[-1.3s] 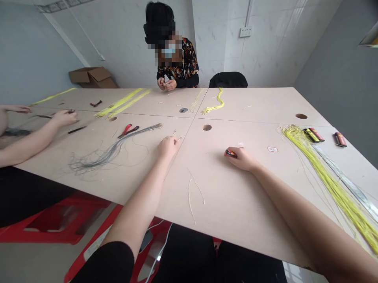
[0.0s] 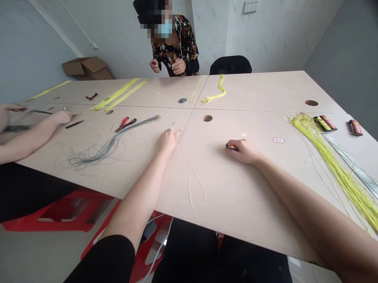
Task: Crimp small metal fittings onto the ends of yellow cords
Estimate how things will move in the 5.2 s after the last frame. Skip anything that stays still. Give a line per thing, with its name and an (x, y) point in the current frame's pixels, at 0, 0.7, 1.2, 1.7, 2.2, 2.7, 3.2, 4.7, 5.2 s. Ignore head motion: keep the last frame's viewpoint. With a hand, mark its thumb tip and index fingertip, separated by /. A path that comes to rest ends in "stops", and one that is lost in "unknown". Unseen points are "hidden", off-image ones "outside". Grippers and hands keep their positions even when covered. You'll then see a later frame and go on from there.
black and orange lighter: (232, 147) (232, 147) (232, 147) (232, 147) (232, 148) (232, 148) (232, 147) (252, 130) (241, 139)
short yellow cord piece with metal fitting: hidden hidden (177, 133) (176, 133) (177, 133) (176, 133) (175, 133) (223, 135) (223, 138)
left hand: (174, 134)/(175, 135) (172, 133)/(174, 131) (175, 133)/(177, 133) (175, 133)/(176, 132) (173, 134)/(175, 134) (170, 135)/(173, 135) (170, 134)/(173, 134) (219, 137)/(222, 138) (222, 139)/(222, 141)
right hand: (229, 149)/(231, 153) (229, 150)/(230, 153) (230, 150)/(229, 153) (229, 150)/(230, 152) (230, 150)/(229, 152) (230, 151)/(228, 152) (230, 150)/(229, 152) (242, 131)/(238, 134) (231, 142)/(230, 143)

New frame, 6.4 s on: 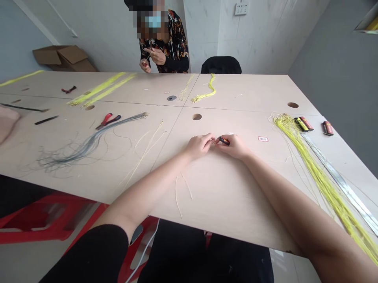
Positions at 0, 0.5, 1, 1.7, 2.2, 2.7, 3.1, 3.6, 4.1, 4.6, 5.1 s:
left hand: (212, 141)/(214, 143) (212, 141)/(214, 143) (212, 142)/(215, 143) (212, 143)/(215, 144) (212, 144)/(215, 144) (212, 144)/(215, 144) (212, 143)/(215, 144) (211, 142)/(214, 141) (214, 148)/(211, 148) stops
right hand: (218, 146)/(217, 147) (218, 145)/(222, 148) (218, 146)/(225, 147) (218, 146)/(225, 147) (218, 146)/(224, 148) (219, 147)/(225, 148) (218, 146)/(226, 146) (218, 145)/(226, 146) (218, 144)/(222, 147) (219, 143)/(218, 146) (219, 143)/(219, 146)

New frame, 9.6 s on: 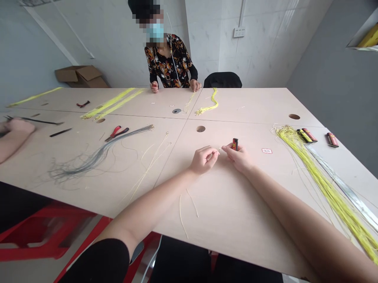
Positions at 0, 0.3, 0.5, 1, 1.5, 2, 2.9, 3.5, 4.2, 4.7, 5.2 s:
black and orange lighter: (235, 145) (231, 148) (232, 148) (231, 149) (229, 148) (230, 149) (232, 153) (232, 153) stops
right hand: (223, 146)/(230, 152) (222, 147)/(221, 154) (222, 149)/(223, 155) (222, 152)/(221, 156) (220, 153)/(222, 156) (220, 151)/(225, 156) (227, 147)/(232, 157) (227, 148)/(231, 158) (228, 153)/(231, 160) (228, 153)/(231, 160) (226, 156)/(233, 161)

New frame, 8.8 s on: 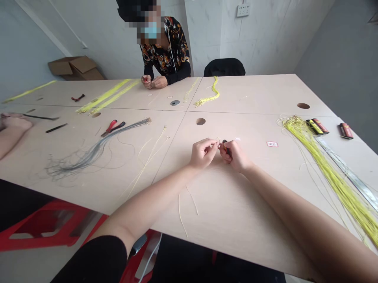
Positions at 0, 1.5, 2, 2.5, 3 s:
black and orange lighter: (226, 148) (225, 149) (236, 142) stops
left hand: (219, 143)/(220, 148) (219, 145)/(219, 149) (217, 145)/(215, 152) stops
right hand: (224, 145)/(227, 154) (222, 144)/(226, 153) (221, 143)/(220, 144) (220, 143)/(219, 147) (220, 143)/(220, 149)

